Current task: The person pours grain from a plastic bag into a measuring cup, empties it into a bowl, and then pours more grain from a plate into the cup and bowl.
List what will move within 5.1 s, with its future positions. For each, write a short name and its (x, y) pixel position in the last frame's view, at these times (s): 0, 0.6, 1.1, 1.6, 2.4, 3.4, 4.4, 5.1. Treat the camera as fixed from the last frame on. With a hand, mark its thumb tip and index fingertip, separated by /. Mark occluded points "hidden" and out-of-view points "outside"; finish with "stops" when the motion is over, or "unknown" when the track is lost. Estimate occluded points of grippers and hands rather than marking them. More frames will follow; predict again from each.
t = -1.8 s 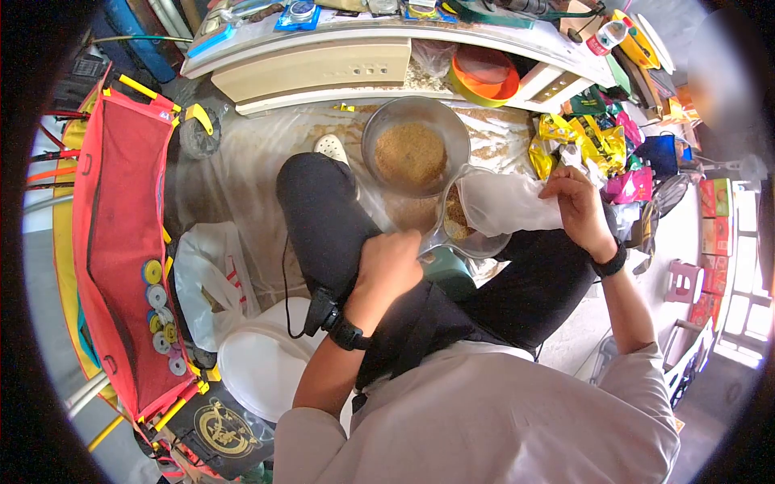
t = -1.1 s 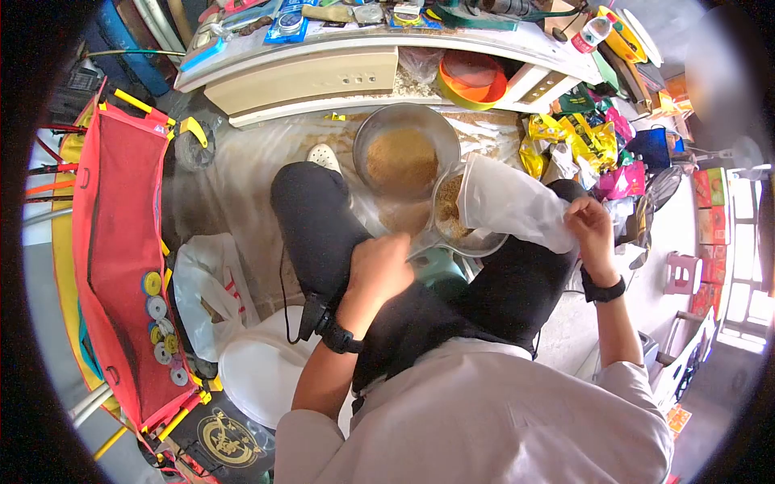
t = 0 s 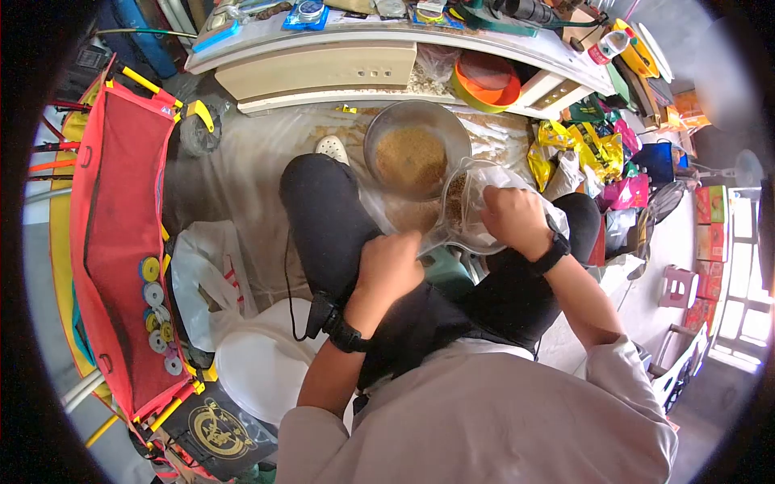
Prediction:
clear plastic measuring cup: (480, 208) (486, 206) (478, 187) (493, 204) (484, 193) (479, 219) (479, 231) (480, 236)
translucent plastic bag: (509, 203) (566, 145) (532, 93) (469, 129) (464, 126) (455, 174) (446, 200) (447, 205)
left hand: (411, 258)/(409, 250) (411, 257)/(408, 250) (401, 239)/(398, 231) (412, 225)/(412, 217) (403, 215)/(402, 207) (395, 236)/(400, 227) (399, 241)/(403, 233) (401, 243)/(405, 232)
right hand: (485, 213)/(493, 202) (584, 156)/(590, 127) (541, 104)/(546, 92) (484, 130)/(481, 113) (485, 153)/(463, 136) (469, 192)/(451, 180) (463, 202)/(457, 203) (461, 211)/(456, 211)

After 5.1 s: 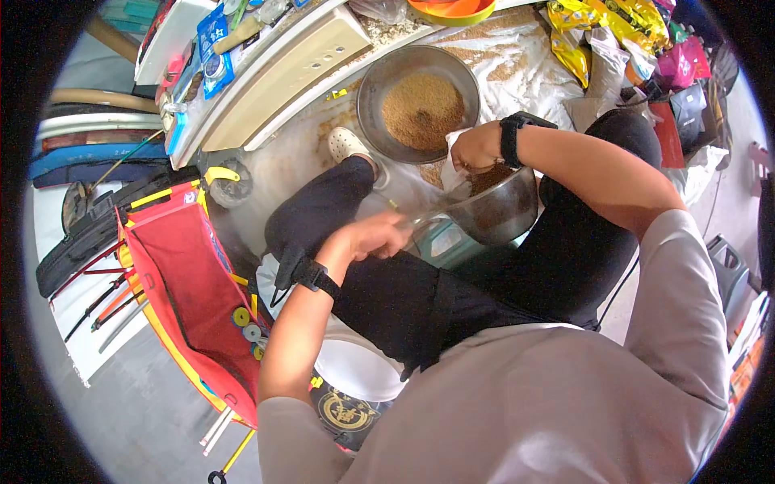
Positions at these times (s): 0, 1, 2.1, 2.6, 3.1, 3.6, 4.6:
clear plastic measuring cup: (492, 204) (499, 209) (501, 214) (504, 209) (496, 198) (450, 170) (444, 179)
translucent plastic bag: (455, 167) (473, 179) (472, 181) (476, 179) (478, 162) (404, 65) (395, 191)
left hand: (397, 250)/(398, 236) (396, 254)/(410, 240) (396, 256)/(406, 239) (402, 253)/(419, 238) (406, 259)/(410, 248) (392, 270)/(382, 266) (389, 260)/(383, 254)
right hand: (474, 169)/(470, 169) (484, 169)/(483, 167) (489, 176)/(484, 177) (497, 171)/(485, 178) (474, 149)/(474, 145) (412, 29)/(400, 36) (401, 145)/(372, 131)

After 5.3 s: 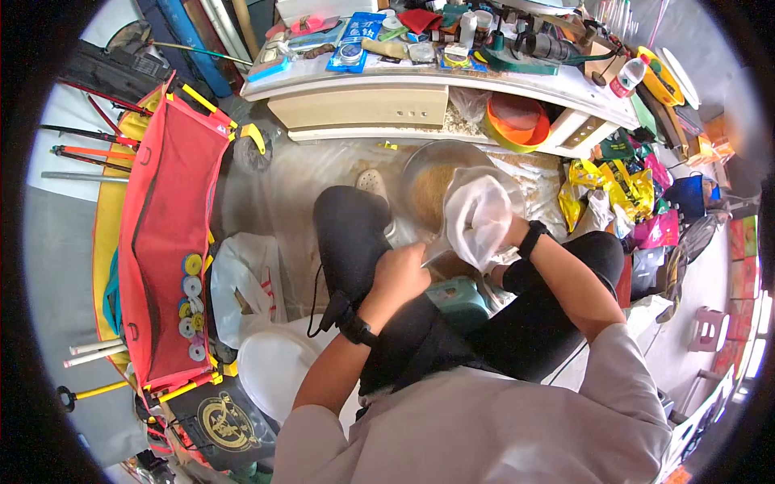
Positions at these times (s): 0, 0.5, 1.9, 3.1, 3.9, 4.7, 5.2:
translucent plastic bag: (477, 218) (478, 191) (524, 153) (489, 180) (495, 183) (486, 201) (487, 200)
right hand: (470, 231)/(462, 211) (477, 245)/(462, 212) (566, 165)/(565, 145) (538, 177)/(527, 155) (543, 177)/(528, 153) (524, 196)/(506, 179) (520, 195)/(504, 165)

